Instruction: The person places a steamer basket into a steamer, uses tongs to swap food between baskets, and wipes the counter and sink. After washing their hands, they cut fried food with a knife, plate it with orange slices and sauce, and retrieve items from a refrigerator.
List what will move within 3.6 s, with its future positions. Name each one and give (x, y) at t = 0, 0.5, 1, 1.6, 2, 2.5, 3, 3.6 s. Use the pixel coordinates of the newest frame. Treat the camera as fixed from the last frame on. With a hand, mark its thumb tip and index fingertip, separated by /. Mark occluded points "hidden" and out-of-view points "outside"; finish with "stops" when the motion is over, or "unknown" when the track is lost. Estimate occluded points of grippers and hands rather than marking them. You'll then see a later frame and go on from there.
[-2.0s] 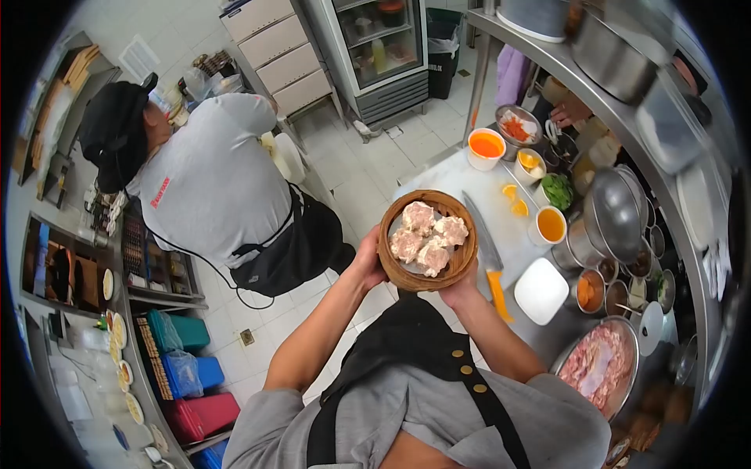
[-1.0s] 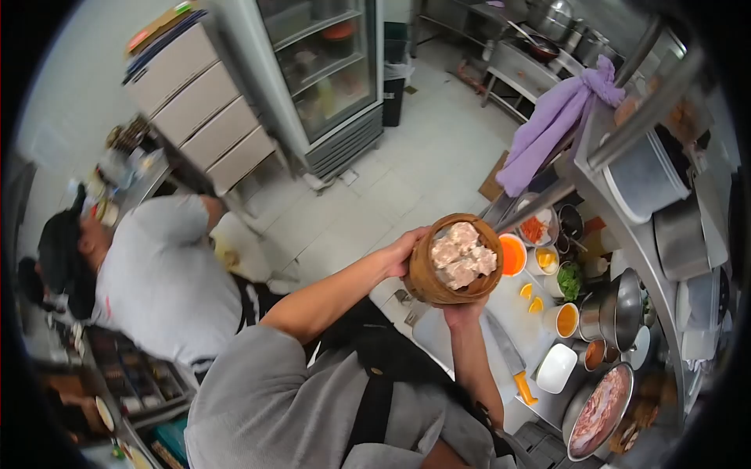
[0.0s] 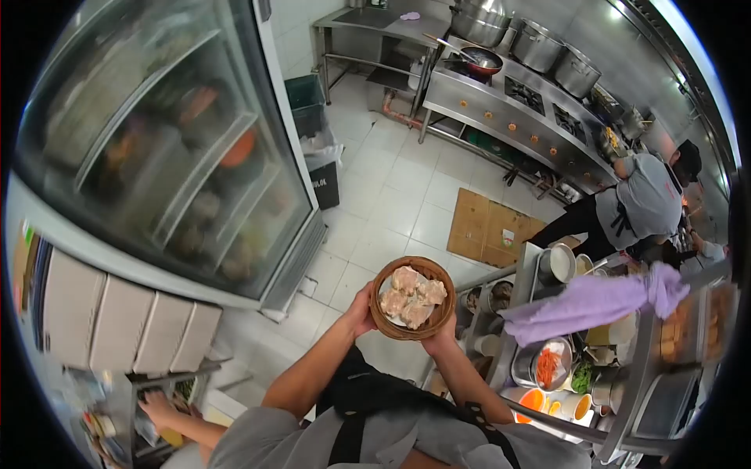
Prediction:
bamboo basket of pork dumplings: (412, 298) (409, 152) (391, 54) (430, 18) (434, 34) (432, 20) (435, 11) (498, 4)
bamboo basket of pork dumplings: hidden hidden (394, 35) (425, 5) (429, 20) hidden hidden (435, 8)
domed steel steamer lid: (481, 6) (481, 6) (481, 6) (481, 6) (481, 6) (481, 6) (484, 6) outside
left hand: (375, 275)/(396, 281) (383, 124)/(397, 134) (378, 34)/(388, 39) (420, 5)/(428, 10) (426, 21)/(433, 26) outside outside outside
right hand: (446, 292)/(428, 283) (435, 130)/(418, 129) (416, 37)/(401, 42) (441, 8)/(432, 10) (445, 23)/(438, 26) (441, 13)/(445, 17) (444, 4)/(447, 7) outside/(506, 4)

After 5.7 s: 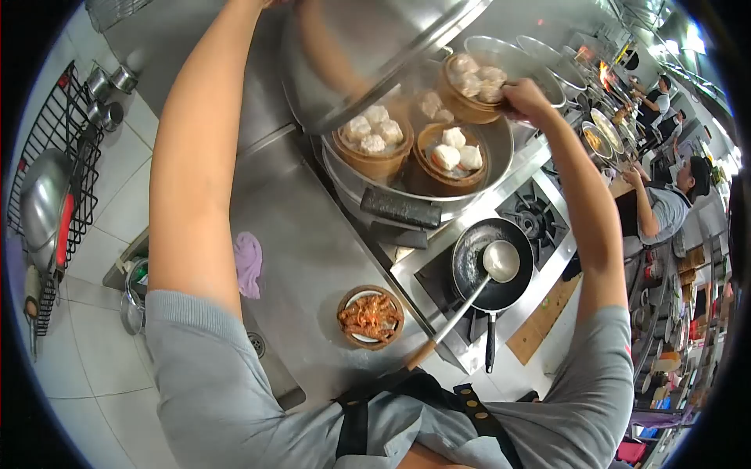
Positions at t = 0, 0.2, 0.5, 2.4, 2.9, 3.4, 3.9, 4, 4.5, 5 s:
domed steel steamer lid: hidden (377, 38) (378, 38) (382, 56) (376, 45) (368, 49) (405, 53) (426, 79) (417, 112) (417, 112)
red-handled metal tongs: (66, 217) (66, 217) (66, 217) (66, 217) (66, 217) (66, 217) (66, 217) (66, 217) (66, 217) (115, 196)
bamboo basket stack with white buns: (453, 157) (453, 157) (453, 157) (437, 156) (468, 124) (480, 130) stops

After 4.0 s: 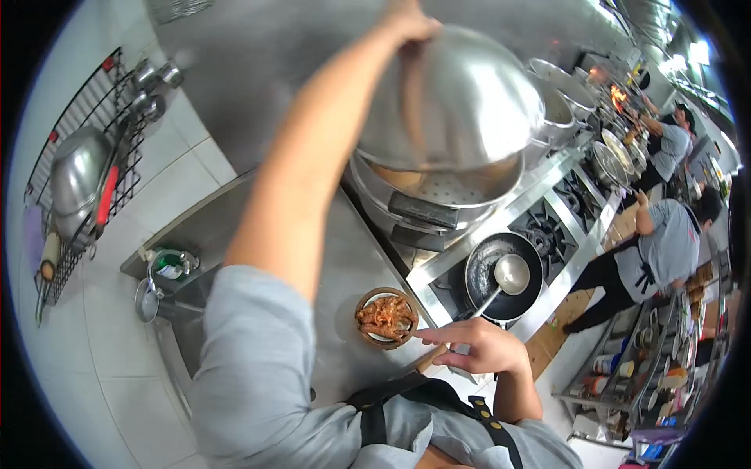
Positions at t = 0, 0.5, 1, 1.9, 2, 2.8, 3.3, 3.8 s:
domed steel steamer lid: (446, 100) (437, 130) (437, 130) (446, 108) (437, 89) (363, 67) (355, 64) (357, 64)
red-handled metal tongs: (111, 188) (111, 188) (158, 178) (651, 252) (646, 221) (460, 76) (503, 95) (533, 107)
bamboo basket stack with pale dumplings: (399, 178) (399, 178) (399, 178) (399, 178) (399, 178) (399, 148) (445, 173) (461, 174)
left hand: (436, 26)/(423, 26) (188, 169)/(181, 181) unknown
right hand: (440, 361)/(424, 334) (464, 383)/(448, 360) (193, 366)/(156, 342) (676, 233)/(668, 231) (668, 200)/(660, 197) (439, 46)/(445, 64) (480, 64)/(488, 79) (511, 65)/(515, 79)

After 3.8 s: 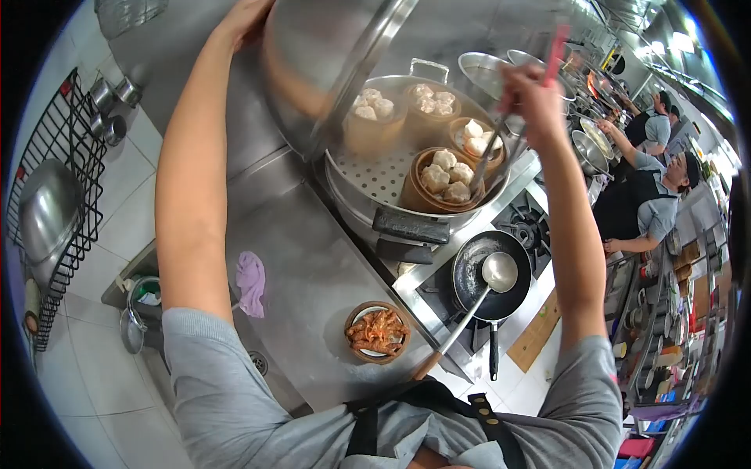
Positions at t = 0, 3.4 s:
bamboo basket of chicken feet: (377, 332) (456, 141)
domed steel steamer lid: (329, 64) (374, 67)
red-handled metal tongs: (522, 106) (572, 75)
left hand: outside/(285, 0) outside
right hand: (504, 64)/(509, 78) (596, 34)/(548, 20)

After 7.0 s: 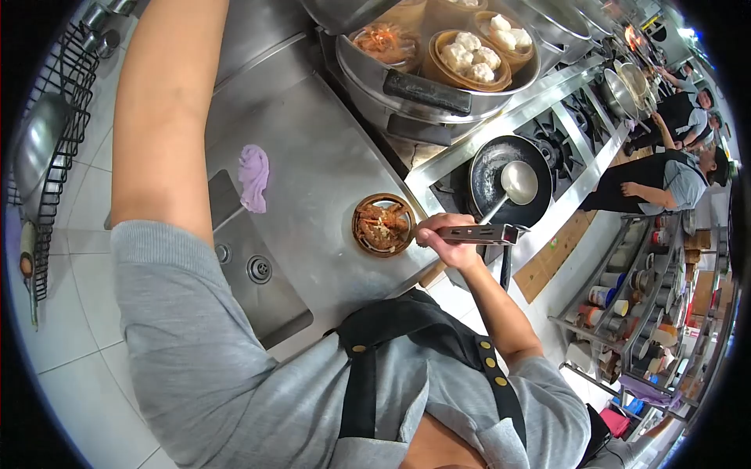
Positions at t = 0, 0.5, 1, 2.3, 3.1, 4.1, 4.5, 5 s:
bamboo basket of chicken feet: hidden hidden (523, 17) outside (392, 16) hidden hidden hidden
domed steel steamer lid: hidden hidden outside outside outside (447, 25) (432, 9) (432, 19)
red-handled metal tongs: hidden hidden hidden outside outside (592, 272) (571, 262) (567, 234)

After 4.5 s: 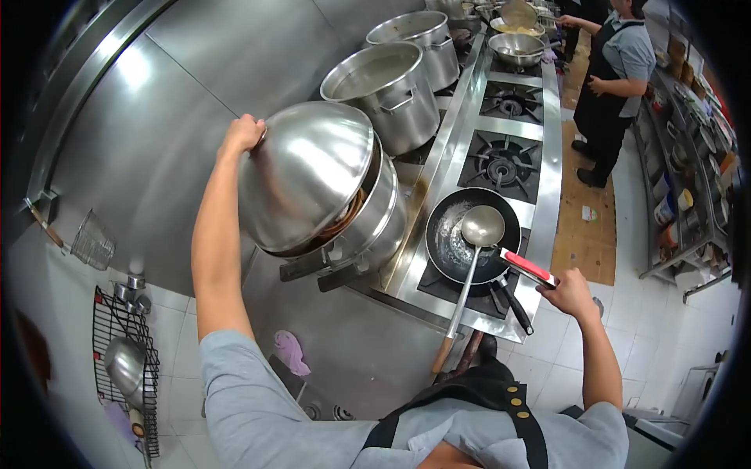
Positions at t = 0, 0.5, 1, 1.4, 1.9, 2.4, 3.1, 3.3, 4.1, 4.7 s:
red-handled metal tongs: (534, 272) (508, 255) (499, 289) (386, 337) (165, 415) (142, 383) stops
small purple cloth: (290, 352) (290, 352) (290, 352) (290, 352) (290, 352) (290, 352) (290, 352) (290, 352) (286, 291) (257, 365)
left hand: (265, 117)/(255, 122) (270, 126)/(262, 128) (295, 115)/(271, 110) (401, 314)/(392, 313) (148, 421)/(160, 422) (138, 386)/(149, 369) (320, 332)/(322, 327) (328, 335)/(327, 331) (291, 300)/(282, 291) (255, 359)/(247, 351)
right hand: (542, 286)/(556, 285) (513, 264)/(522, 261) (512, 293)/(517, 287) (386, 340)/(366, 328) (210, 449)/(224, 458) (219, 245)/(224, 209) (245, 148)/(260, 131) (252, 142)/(266, 124) (241, 148)/(249, 130) (258, 127)/(262, 113)

